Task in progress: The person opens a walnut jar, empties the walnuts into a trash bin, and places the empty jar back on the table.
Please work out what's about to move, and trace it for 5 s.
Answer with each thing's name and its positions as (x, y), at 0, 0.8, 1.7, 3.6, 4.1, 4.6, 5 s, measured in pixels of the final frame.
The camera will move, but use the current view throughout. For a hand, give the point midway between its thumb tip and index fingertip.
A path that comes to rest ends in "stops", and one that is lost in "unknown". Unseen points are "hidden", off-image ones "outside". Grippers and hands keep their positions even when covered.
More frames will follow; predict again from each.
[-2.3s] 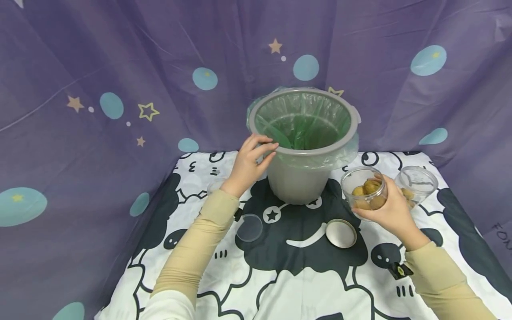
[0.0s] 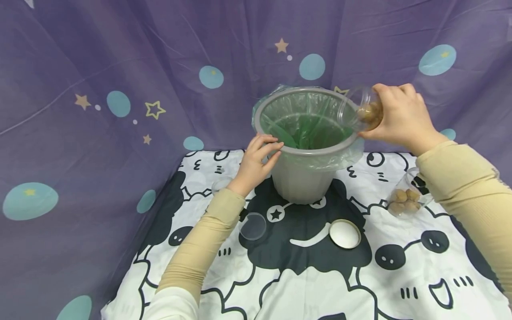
short clear plastic jar: (360, 109) (354, 113) (354, 113) (350, 115) (351, 114) (356, 111) (361, 108)

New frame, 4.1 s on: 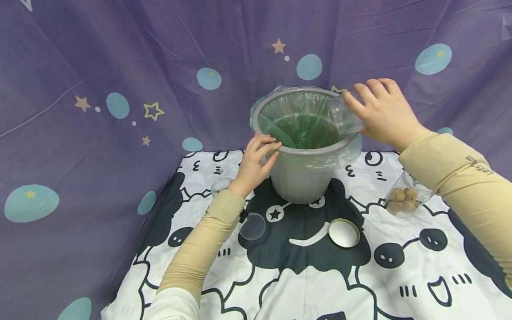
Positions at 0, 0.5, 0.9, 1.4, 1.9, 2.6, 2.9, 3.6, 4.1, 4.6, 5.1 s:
short clear plastic jar: (348, 114) (352, 111) (358, 108) (366, 111) (376, 118) (382, 143) (381, 155) (374, 173) (369, 177) stops
right hand: (350, 110) (354, 107) (360, 110) (363, 117) (370, 123) (374, 145) (374, 157) (369, 171) (365, 174) stops

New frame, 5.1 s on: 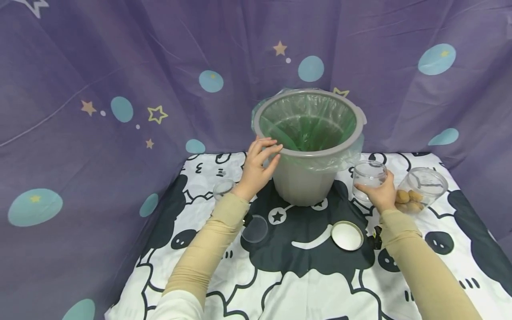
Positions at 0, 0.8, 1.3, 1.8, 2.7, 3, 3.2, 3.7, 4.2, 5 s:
right hand: (366, 176) (365, 184) (367, 187) (368, 189) (368, 203) (373, 211) (379, 217) (407, 215) (421, 212) (412, 199)

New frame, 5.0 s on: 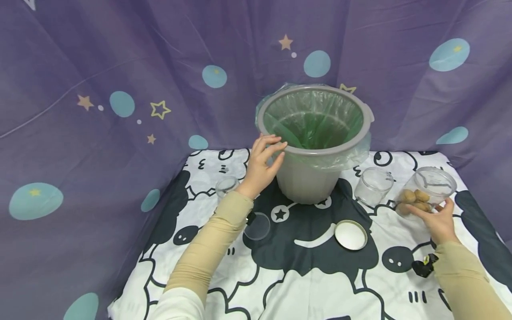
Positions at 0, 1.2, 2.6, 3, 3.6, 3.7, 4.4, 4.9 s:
tall clear jar of walnuts: (425, 191) (426, 191) (442, 180) (446, 177) (433, 175) (430, 175) (400, 185) (379, 192)
clear plastic screw lid: (436, 181) (437, 181) (461, 170) (464, 166) (445, 165) (441, 165) (405, 173) (381, 184)
right hand: (418, 199) (416, 196) (432, 183) (435, 178) (420, 178) (416, 178) (393, 185) (372, 195)

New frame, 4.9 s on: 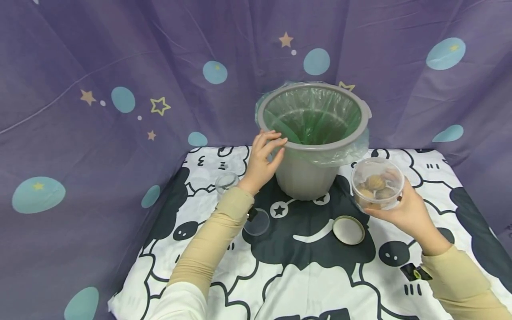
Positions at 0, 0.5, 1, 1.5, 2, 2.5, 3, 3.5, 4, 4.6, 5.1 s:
tall clear jar of walnuts: (376, 188) (354, 198) (346, 199) (340, 202) (329, 209) (325, 214) (324, 217) stops
clear plastic screw lid: (378, 180) (352, 192) (344, 194) (336, 198) (325, 205) (319, 211) (316, 213) (314, 212) (314, 210) (317, 209) (316, 206)
left hand: (280, 144) (279, 146) (280, 150) (290, 172) (303, 194) (313, 205) (317, 214) (318, 220) (319, 217) (322, 214) (321, 204)
right hand: (370, 190) (348, 201) (341, 203) (336, 206) (327, 213) (324, 217) (322, 219) (320, 218) stops

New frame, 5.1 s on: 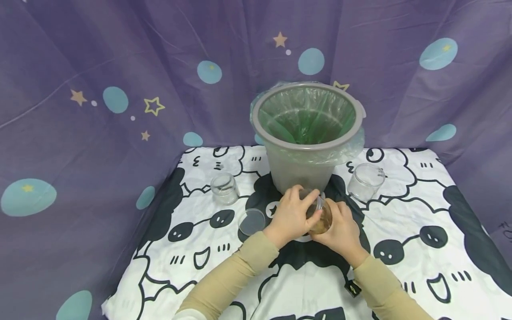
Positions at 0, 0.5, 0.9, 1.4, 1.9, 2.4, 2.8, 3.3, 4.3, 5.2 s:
tall clear jar of walnuts: (317, 215) (318, 214) (317, 215) (317, 216) (317, 217) (315, 221) (314, 221) (316, 220) (315, 223) (315, 226)
clear plastic screw lid: (311, 206) (311, 208) (309, 209) (308, 210) (309, 213) (305, 216) (303, 218) (306, 216) (304, 220) (304, 222)
left hand: (316, 205) (315, 204) (311, 220) (312, 216) (313, 205) (307, 225) (304, 223) (306, 209) (305, 228) (305, 235)
right hand: (312, 217) (312, 216) (313, 217) (313, 219) (311, 219) (311, 222) (310, 223) (310, 223) (312, 226) (310, 229)

